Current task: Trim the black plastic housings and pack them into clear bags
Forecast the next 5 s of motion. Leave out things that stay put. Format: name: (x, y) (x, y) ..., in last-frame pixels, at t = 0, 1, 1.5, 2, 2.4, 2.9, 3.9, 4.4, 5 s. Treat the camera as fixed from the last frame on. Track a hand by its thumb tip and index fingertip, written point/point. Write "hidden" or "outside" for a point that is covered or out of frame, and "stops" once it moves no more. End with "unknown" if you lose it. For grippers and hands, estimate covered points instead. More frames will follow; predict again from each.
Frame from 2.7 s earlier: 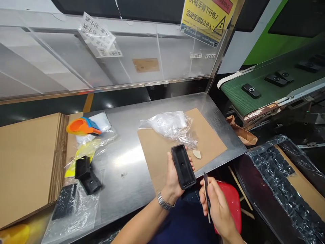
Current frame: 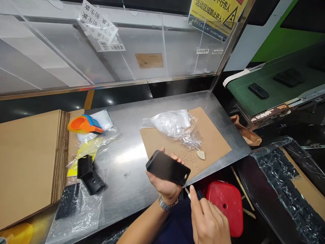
black plastic housing: (168, 168) (181, 164) (173, 163) (165, 175) (173, 167) (186, 154) (205, 137) stops
cream utility knife: (189, 195) (201, 188) (195, 184) (181, 162) (181, 158) (186, 149) stops
small clear plastic bag: hidden hidden hidden hidden hidden hidden hidden (182, 127) (190, 137)
left hand: (146, 169)/(165, 150) (170, 150)/(186, 152) (168, 155)/(176, 153) (159, 166)/(167, 164) (166, 159)/(174, 159) (183, 150)/(187, 150) (183, 129)/(184, 126) (186, 125)/(187, 129) (186, 134)/(185, 138)
right hand: (196, 205)/(192, 188) (194, 190)/(189, 179) (190, 180)/(188, 185) (179, 165)/(180, 161) (181, 164)/(182, 160) (188, 160)/(188, 150) (182, 126)/(182, 124) (183, 130)/(183, 130) (198, 130)/(193, 132)

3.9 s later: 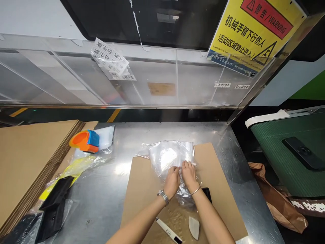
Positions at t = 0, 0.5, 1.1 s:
small clear plastic bag: hidden (179, 171) (180, 203)
left hand: (180, 173)/(183, 169) (182, 173)/(184, 177) (173, 201)/(169, 207)
right hand: (180, 168)/(182, 163) (180, 175)/(181, 174) (195, 192)/(190, 187)

